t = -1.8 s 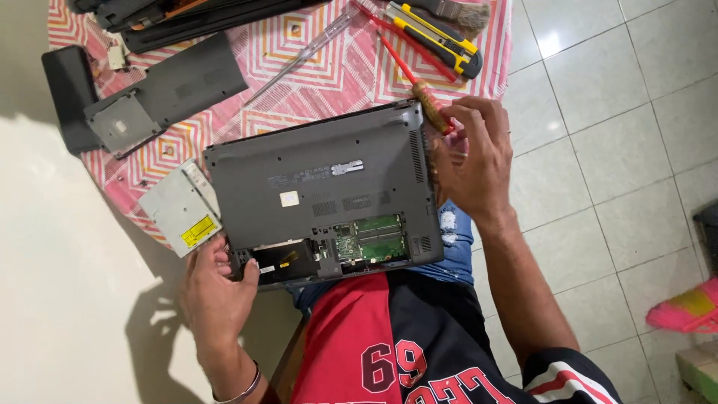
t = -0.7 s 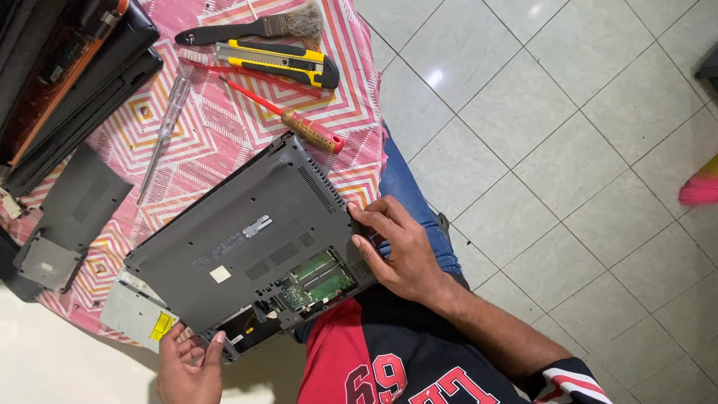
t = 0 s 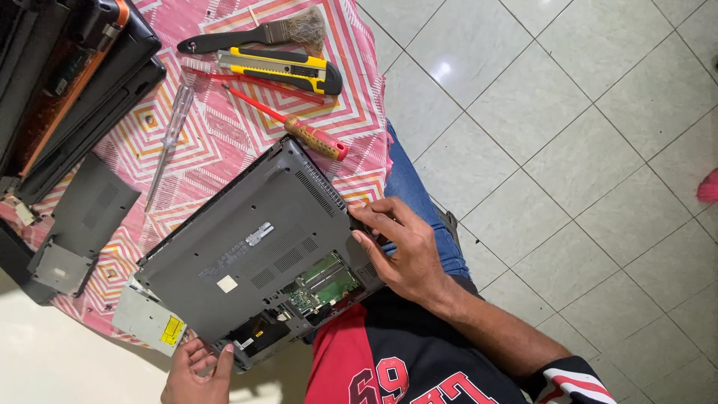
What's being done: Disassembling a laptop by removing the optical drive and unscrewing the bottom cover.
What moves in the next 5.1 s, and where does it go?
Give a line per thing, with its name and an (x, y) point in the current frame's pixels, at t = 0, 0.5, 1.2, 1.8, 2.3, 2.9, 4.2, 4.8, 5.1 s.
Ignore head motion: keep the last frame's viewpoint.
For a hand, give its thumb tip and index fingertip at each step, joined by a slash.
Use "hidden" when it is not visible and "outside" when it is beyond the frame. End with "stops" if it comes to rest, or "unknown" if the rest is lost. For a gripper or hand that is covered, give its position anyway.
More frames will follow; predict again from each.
dark grey laptop with loose bottom cover: (261, 251) (260, 254) (258, 251) (267, 275) (267, 279) (270, 277) (257, 294) (258, 292) (257, 301)
left hand: (232, 345)/(200, 345) (232, 344)/(200, 339) (232, 339)/(201, 337) (205, 355)/(191, 332) (202, 339)/(199, 332) (215, 351)/(195, 332) (206, 354)/(178, 343) (222, 366)/(192, 359) (231, 373)/(203, 374)
right hand: (356, 234)/(352, 208) (346, 226)/(347, 208) (351, 229)/(349, 201) (354, 240)/(340, 236) (354, 256)/(340, 252) (362, 253)/(344, 248) (334, 267)/(371, 271) (330, 250)/(347, 245) (333, 247)/(323, 212)

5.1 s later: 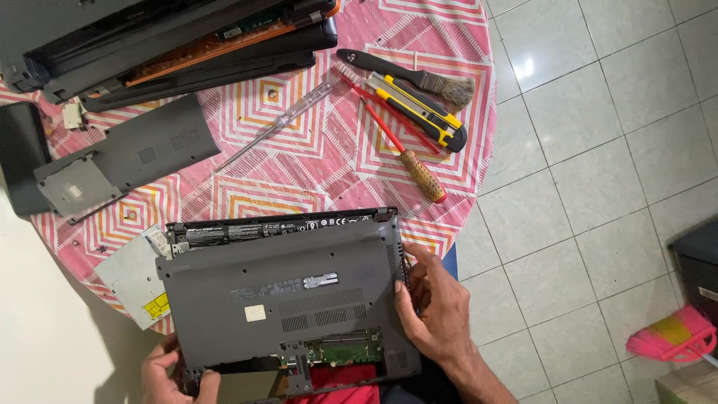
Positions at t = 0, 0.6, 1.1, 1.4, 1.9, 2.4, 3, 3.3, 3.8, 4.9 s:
dark grey laptop with loose bottom cover: (289, 305) (287, 304) (285, 297) (283, 288) (288, 295) (288, 299) (290, 300) (285, 297) (285, 297) (275, 271)
left hand: (212, 373)/(182, 364) (204, 363)/(178, 350) (206, 355)/(173, 337) (205, 344)/(175, 313) (205, 353)/(170, 331) (210, 364)/(172, 342) (206, 363)/(175, 339) (203, 354)/(174, 333) (206, 355)/(173, 334) (193, 284)/(162, 255)
right hand: (400, 281)/(406, 247) (398, 284)/(407, 243) (392, 268)/(404, 226) (394, 262)/(405, 223) (398, 273)/(407, 226) (406, 237)/(402, 214) (408, 226)/(396, 207) (393, 228)/(390, 209) (390, 238)/(401, 217) (390, 230)/(384, 213)

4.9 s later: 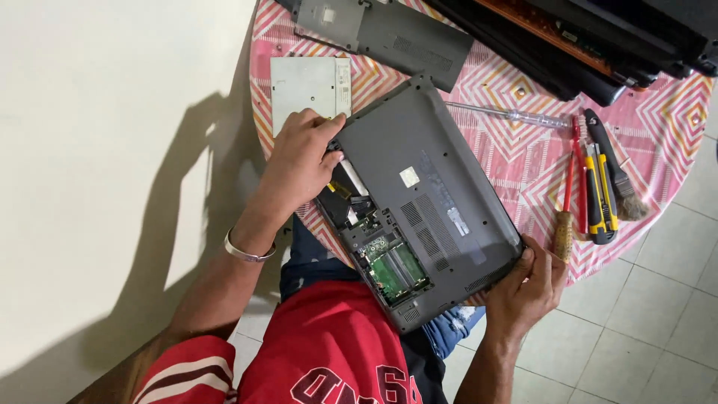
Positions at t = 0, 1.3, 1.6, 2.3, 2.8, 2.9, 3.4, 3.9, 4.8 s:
dark grey laptop with loose bottom cover: (415, 204) (392, 192) (408, 188) (449, 192) (448, 201) (448, 201) (443, 210) (446, 218) (443, 222)
left hand: (339, 157)/(343, 116) (303, 159)/(304, 143) (313, 143)/(317, 124) (371, 176)/(395, 155) (376, 205)/(384, 195) (376, 203)/(374, 190) (380, 236)/(352, 177) (387, 237)/(365, 175) (364, 221)/(372, 173)
right hand: (535, 250)/(531, 236) (453, 198)/(495, 171) (472, 200)/(514, 192) (519, 223)/(509, 222) (521, 222)/(518, 225) (519, 220)/(514, 223) (507, 249)/(513, 208) (509, 250)/(536, 204) (511, 255)/(533, 213)

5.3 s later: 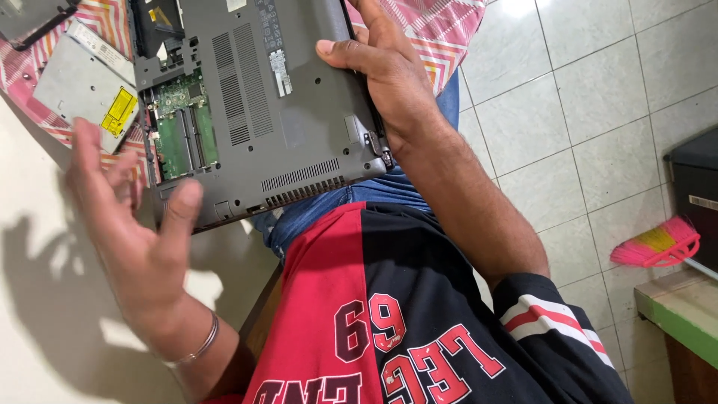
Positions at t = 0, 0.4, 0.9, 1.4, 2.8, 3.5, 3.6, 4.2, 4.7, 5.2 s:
dark grey laptop with loose bottom cover: (254, 83) (258, 87) (261, 88) (261, 86) (290, 60) (287, 62) (286, 61) (280, 62) (277, 58) (267, 75)
left hand: (193, 186)/(90, 126) (337, 177)/(346, 173) (363, 188)/(355, 153) (316, 169)/(347, 160) (379, 175)/(366, 147) (373, 171)/(367, 148) (367, 170)/(364, 149) (355, 162)/(362, 155) (226, 146)/(208, 132) (214, 181)/(195, 170)
right hand: (326, 47)/outside (343, 27)/outside (357, 35)/outside (353, 35)/outside (373, 18)/outside (344, 54)/outside (346, 52)/outside (348, 55)/outside (352, 49)/outside (356, 54)/outside

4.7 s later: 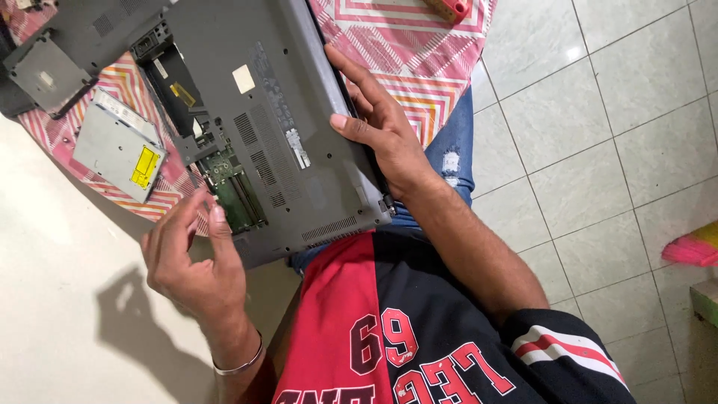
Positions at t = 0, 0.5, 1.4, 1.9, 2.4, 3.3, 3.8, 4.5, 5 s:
left hand: (229, 209)/(213, 196) (228, 224)/(213, 212) (218, 230)/(199, 210) (221, 211)/(210, 199) (221, 211)/(206, 195) (213, 196)/(200, 189) (216, 198)/(203, 187) (220, 220)/(207, 200) (235, 245)/(217, 222)
right hand: (334, 118)/(332, 50) (339, 120)/(335, 61) (344, 113)/(335, 63) (316, 134)/(324, 63) (322, 130)/(320, 61) (317, 129)/(310, 57) (323, 134)/(314, 59) (333, 125)/(315, 70) (327, 114)/(328, 67)

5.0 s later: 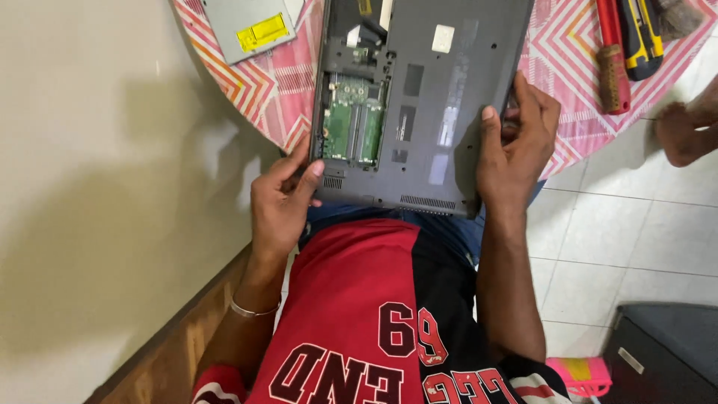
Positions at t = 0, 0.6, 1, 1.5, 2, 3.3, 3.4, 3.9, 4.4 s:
dark grey laptop with loose bottom cover: (415, 90) (422, 100) (423, 96) (423, 101) (423, 93) (408, 96) (410, 95) (426, 78) (415, 75)
left hand: (320, 165)/(307, 132) (334, 159)/(318, 123) (336, 158)/(318, 103) (338, 158)/(317, 109) (350, 155)/(332, 112) (331, 150)/(301, 98) (329, 149)/(299, 99) (331, 148)/(299, 100) (311, 153)/(290, 104)
right hand: (492, 108)/(525, 71) (508, 135)/(525, 65) (518, 144)/(532, 62) (519, 147)/(539, 98) (510, 154)/(532, 94) (459, 185)/(467, 122) (466, 189)/(471, 127) (519, 166)/(518, 121) (503, 157)/(520, 122)

